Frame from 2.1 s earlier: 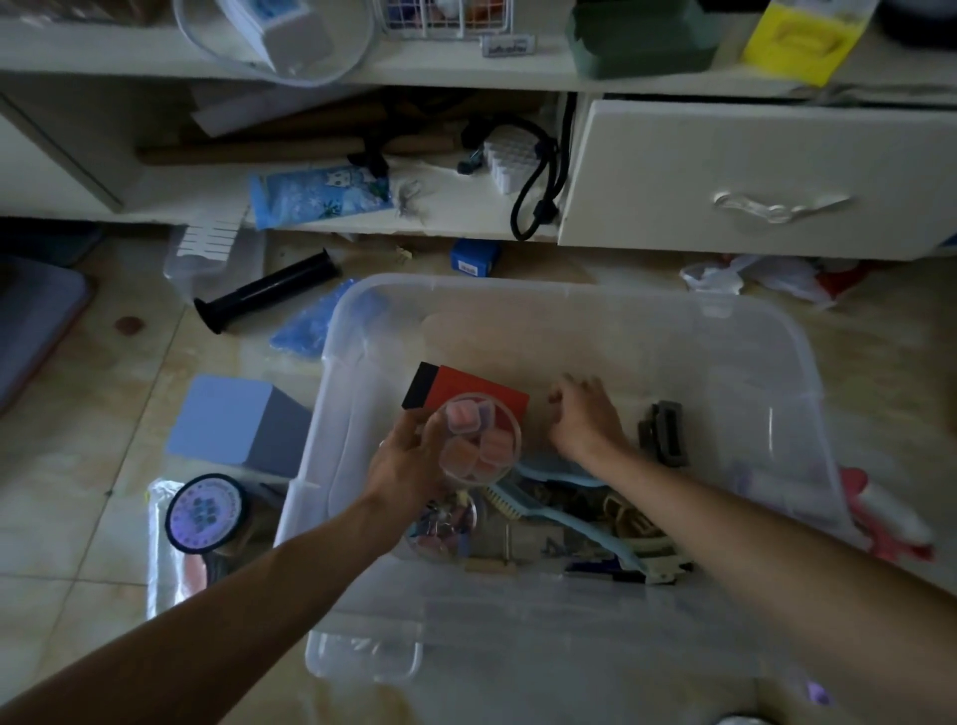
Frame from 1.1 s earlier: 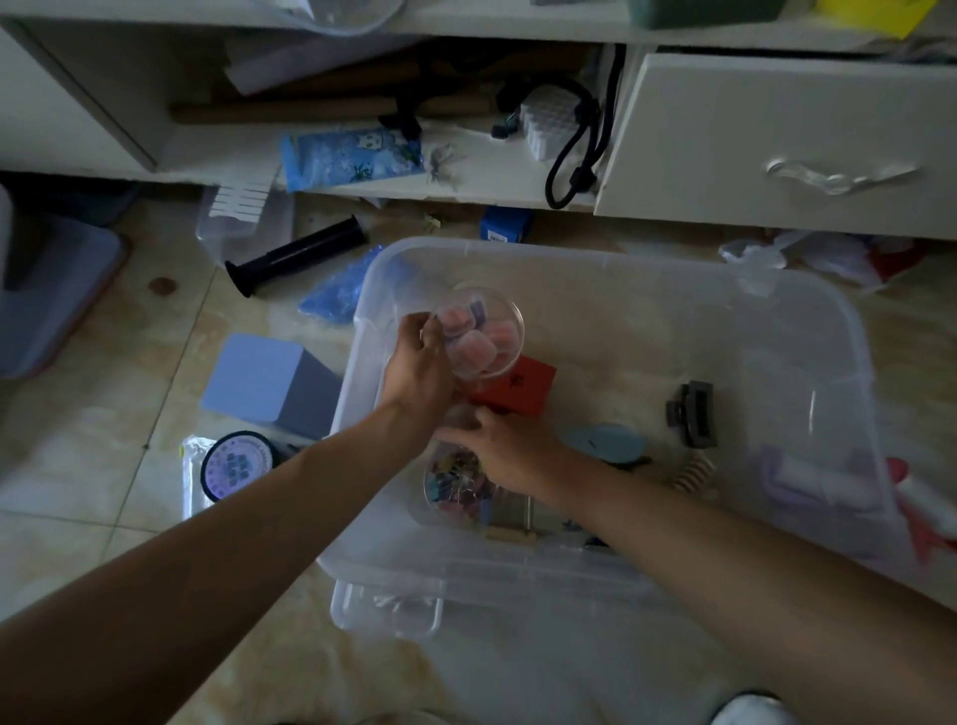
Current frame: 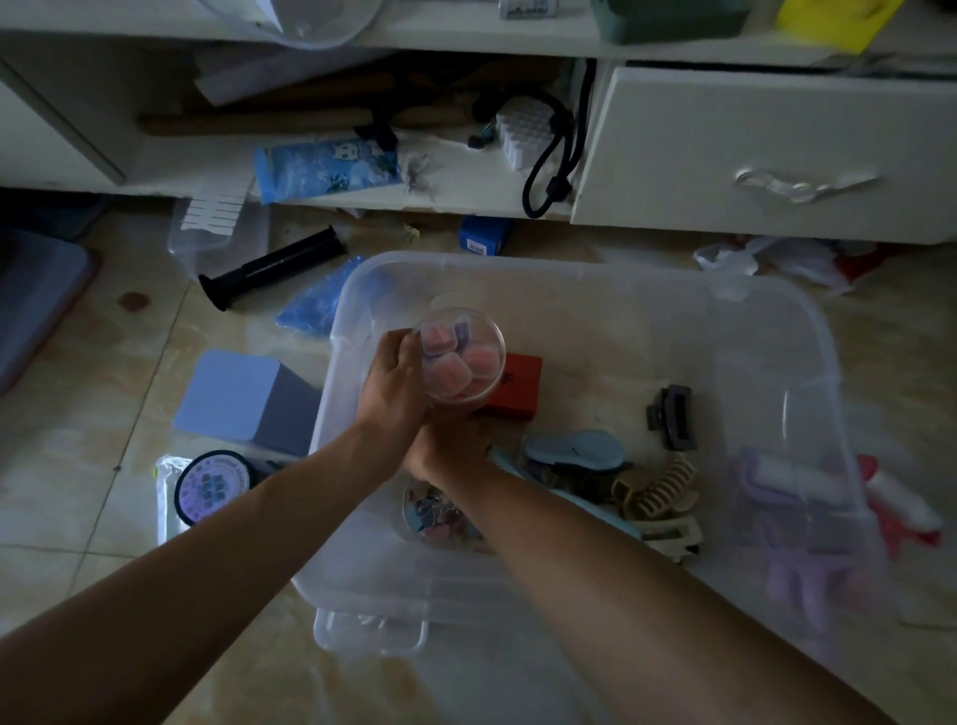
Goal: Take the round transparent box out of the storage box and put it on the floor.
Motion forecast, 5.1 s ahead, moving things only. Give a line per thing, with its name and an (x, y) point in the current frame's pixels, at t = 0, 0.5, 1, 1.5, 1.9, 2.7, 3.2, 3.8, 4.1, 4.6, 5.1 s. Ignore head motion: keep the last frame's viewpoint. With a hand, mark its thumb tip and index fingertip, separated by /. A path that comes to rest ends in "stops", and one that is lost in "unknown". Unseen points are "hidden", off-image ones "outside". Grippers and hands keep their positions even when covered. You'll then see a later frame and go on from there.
round clear box of pink cases: (459, 356) (467, 371) (486, 413) (472, 413) (492, 428) (496, 444) (507, 435) (505, 425) (502, 434) (505, 444) (506, 467)
tiny mint green case: hidden (535, 397) (482, 399) (474, 401) (497, 419) (520, 411) (535, 406) hidden hidden hidden hidden
left hand: (410, 330)/(428, 334) (427, 339)/(443, 348) (443, 382)/(462, 389) (425, 378)/(454, 385) (452, 394)/(470, 399) (465, 403)/(486, 403) (476, 397)/(495, 398) (467, 376)/(489, 390) (475, 386)/(479, 365) (545, 488)/(488, 378) (536, 512)/(482, 407)
right hand: (421, 440)/(436, 417) (528, 389)/(549, 391) (568, 441)/(574, 421) (576, 390)/(605, 385) (572, 392)/(589, 376) (497, 416)/(505, 410) (528, 414)/(536, 403) (490, 484)/(499, 368) (488, 492)/(499, 377) (497, 518)/(504, 380) (497, 543)/(495, 400)

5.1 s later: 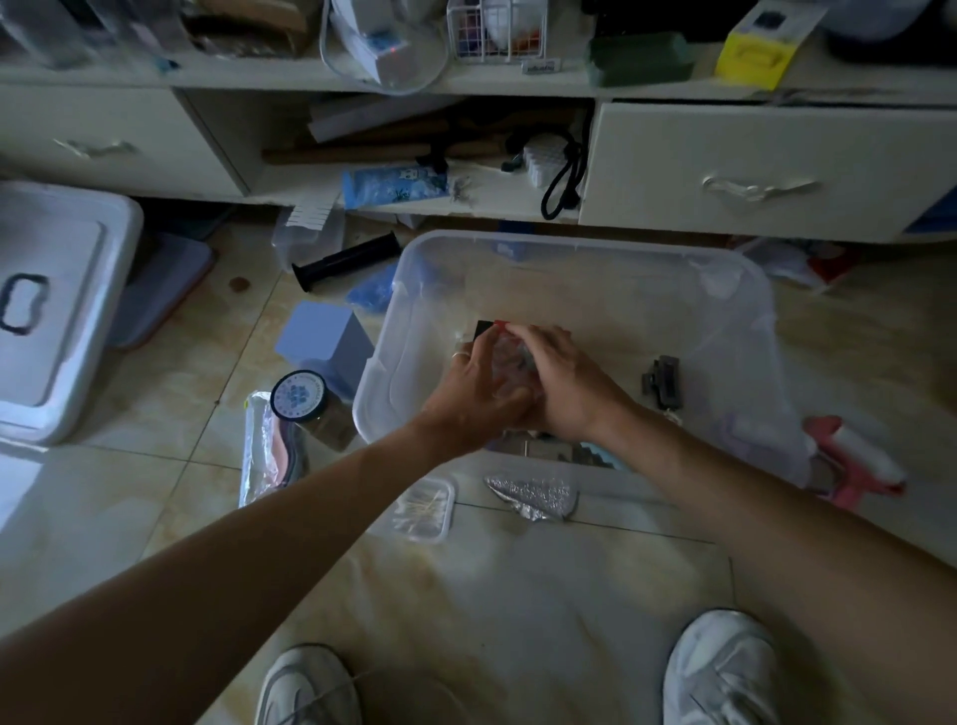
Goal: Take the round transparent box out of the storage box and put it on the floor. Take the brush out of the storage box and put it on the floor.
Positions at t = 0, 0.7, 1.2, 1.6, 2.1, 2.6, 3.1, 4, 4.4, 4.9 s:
round clear box of pink cases: (513, 366) (497, 362) (501, 354) (481, 322) (264, 349) (307, 525) (517, 575) (533, 578) (533, 574) (534, 569)
left hand: (532, 389)/(498, 325) (517, 384)/(483, 327) (520, 373)/(489, 320) (500, 343)/(472, 280) (288, 376)/(267, 296) (334, 557)/(312, 471) (549, 616)/(530, 511) (556, 607)/(524, 515) (595, 605)/(571, 507) (478, 423)/(489, 379)
right hand: (505, 425)/(508, 322) (487, 420)/(490, 327) (488, 413)/(496, 314) (467, 381)/(470, 280) (258, 428)/(253, 307) (303, 578)/(305, 473) (508, 614)/(516, 517) (524, 611)/(533, 518) (560, 614)/(530, 498) (556, 410)/(551, 408)

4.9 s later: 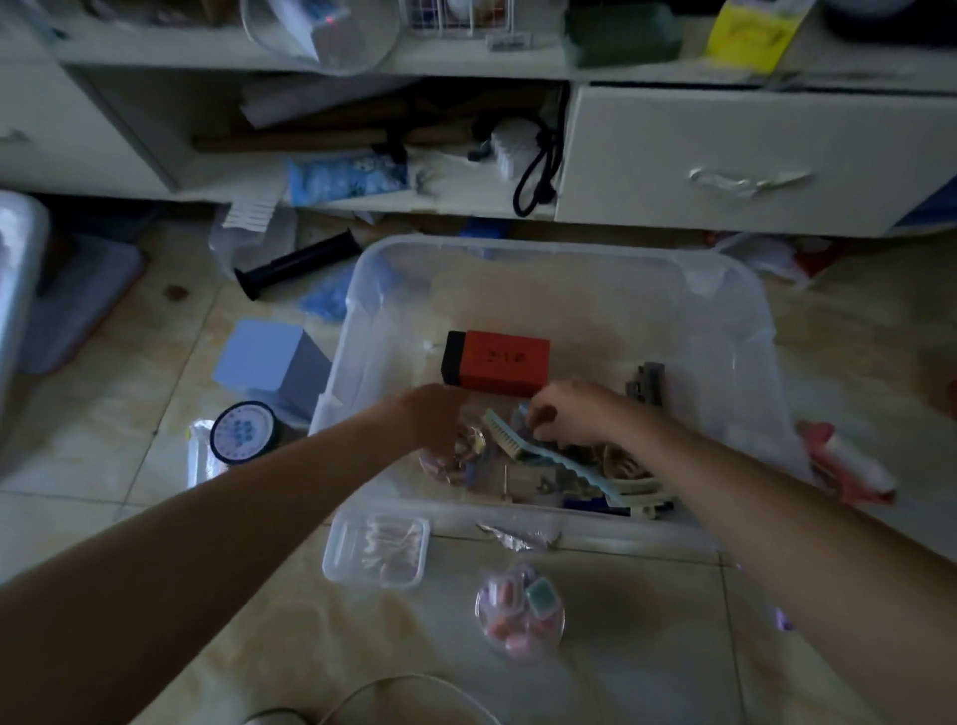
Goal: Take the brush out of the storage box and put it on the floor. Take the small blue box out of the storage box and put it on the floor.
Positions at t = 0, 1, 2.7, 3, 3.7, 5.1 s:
light blue long-handled brush: (550, 454) (563, 409) (865, 571) (950, 612) stops
small blue oval box: (564, 415) (564, 415) (564, 415) (564, 415) (555, 418) (650, 677)
left hand: (453, 454)/(463, 400) (537, 367)/(539, 375) (541, 427)/(537, 431) (477, 424)/(487, 426) (459, 439)/(456, 423) (470, 424)/(474, 427)
right hand: (538, 433)/(532, 429) (551, 411)/(562, 421) (829, 579)/(847, 585) (875, 404)/(898, 432) (568, 448)/(575, 403) (591, 635)/(626, 641)

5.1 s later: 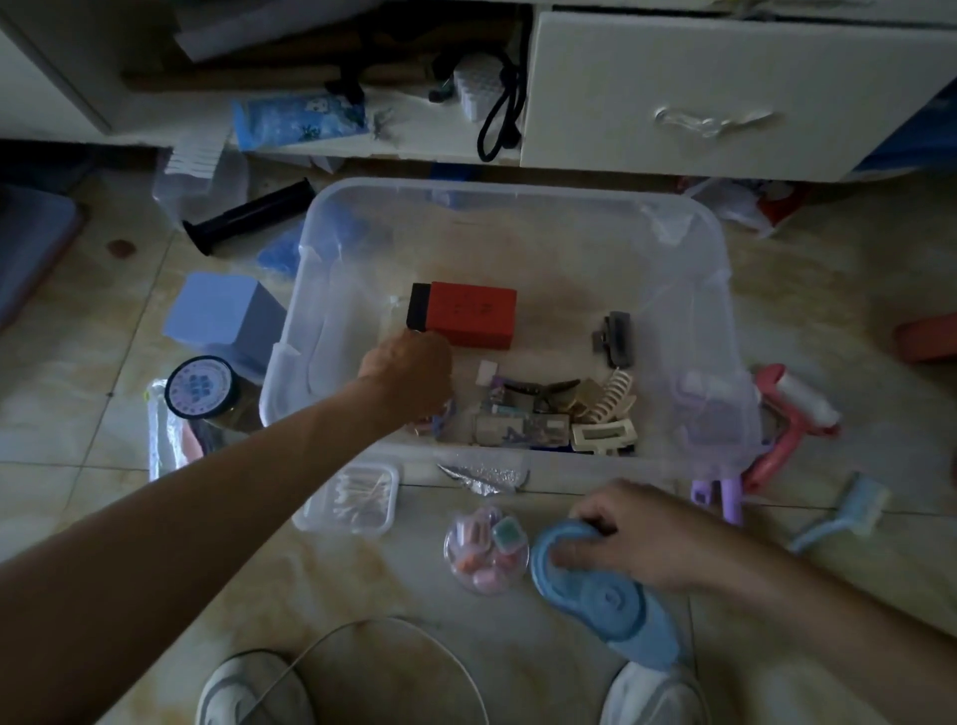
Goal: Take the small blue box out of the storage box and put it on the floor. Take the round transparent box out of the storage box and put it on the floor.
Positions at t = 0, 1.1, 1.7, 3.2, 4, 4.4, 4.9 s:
small blue oval box: (601, 593) (547, 530) stops
round clear box of colorful binder clips: (429, 417) (427, 397) (464, 361) (532, 319) (645, 568) (613, 543) (609, 542)
left hand: (434, 372)/(439, 376) (436, 433)/(439, 367) (483, 401)/(461, 323) (505, 301)/(495, 291) (515, 575)/(503, 525) (511, 593)/(505, 522) (508, 585)/(501, 519)
right hand: (548, 561)/(581, 565) (567, 505)/(581, 502) (549, 361)/(541, 379) (541, 329)/(545, 266) (665, 580)/(647, 540) (630, 546)/(633, 530) (629, 529)/(629, 505)

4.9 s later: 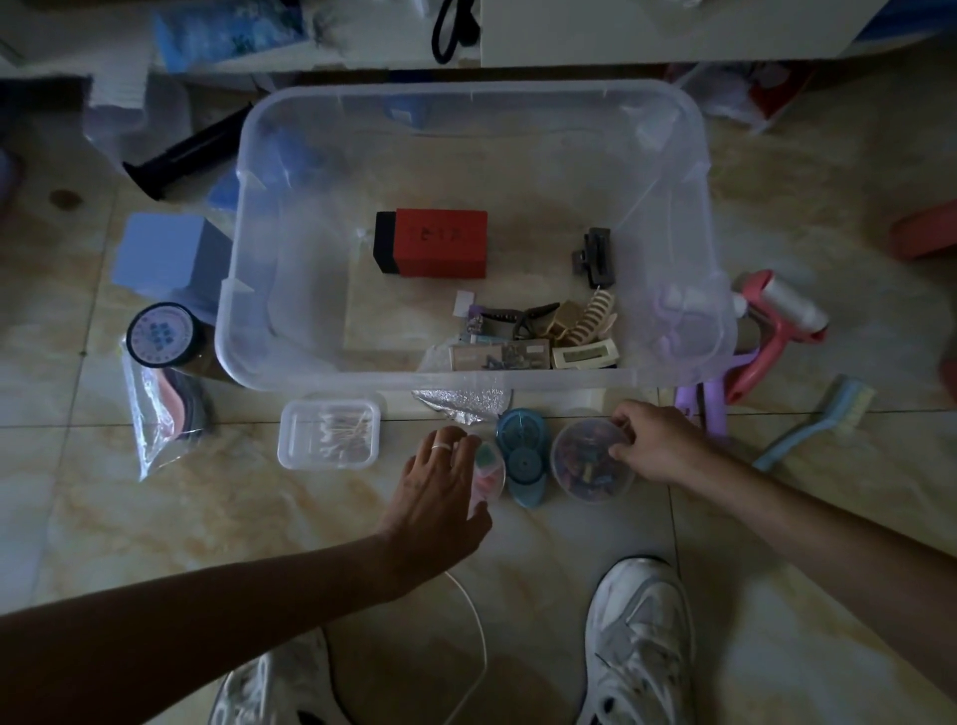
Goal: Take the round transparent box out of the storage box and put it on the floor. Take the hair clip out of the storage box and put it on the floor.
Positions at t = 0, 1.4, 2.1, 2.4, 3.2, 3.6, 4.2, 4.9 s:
bunch of beige and dark hair claw clips: (583, 321) (583, 321) (583, 321) (564, 302) (574, 302) (557, 296) (481, 294) (470, 240)
left hand: (490, 504)/(482, 444) (447, 353)/(444, 314) (438, 322)/(432, 321) (444, 318)/(445, 316) (536, 329)/(524, 308) (549, 316)/(532, 303) (512, 303)/(489, 304) (492, 245)/(501, 265)
right hand: (611, 446)/(611, 424) (506, 376)/(491, 313) (567, 276)/(587, 263) (544, 317)/(564, 299) (586, 291)/(592, 285) (537, 301)/(554, 299) (567, 263)/(588, 256) (517, 289)/(495, 279)

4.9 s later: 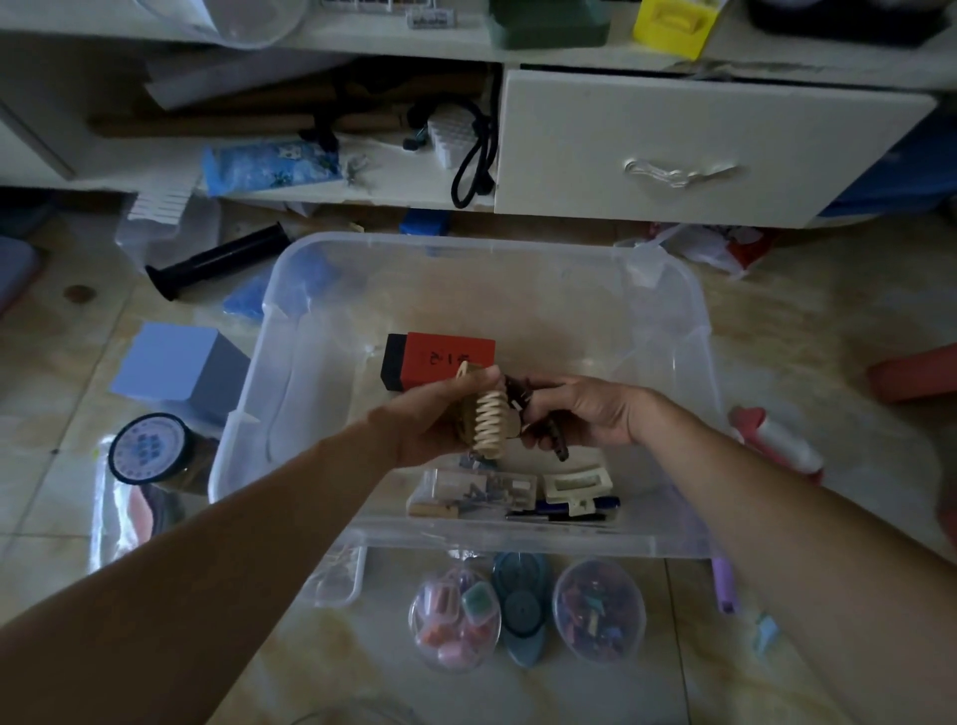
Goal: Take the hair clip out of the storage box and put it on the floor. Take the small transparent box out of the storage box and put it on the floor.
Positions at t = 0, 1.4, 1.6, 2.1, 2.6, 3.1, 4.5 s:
bunch of beige and dark hair claw clips: (496, 420) (549, 398) (786, 316) outside (801, 611) (775, 603) (720, 616)
left hand: (499, 379)/(507, 396) (521, 343)/(479, 358) (644, 246)/(598, 275) outside/(898, 417) (762, 608)/(705, 574) (747, 568)/(664, 541) (446, 436)/(448, 434)
right hand: (521, 420)/(498, 406) (520, 359)/(517, 374) (659, 260)/(639, 271) outside (757, 581)/(740, 560) (745, 561)/(760, 538) (517, 388)/(513, 392)

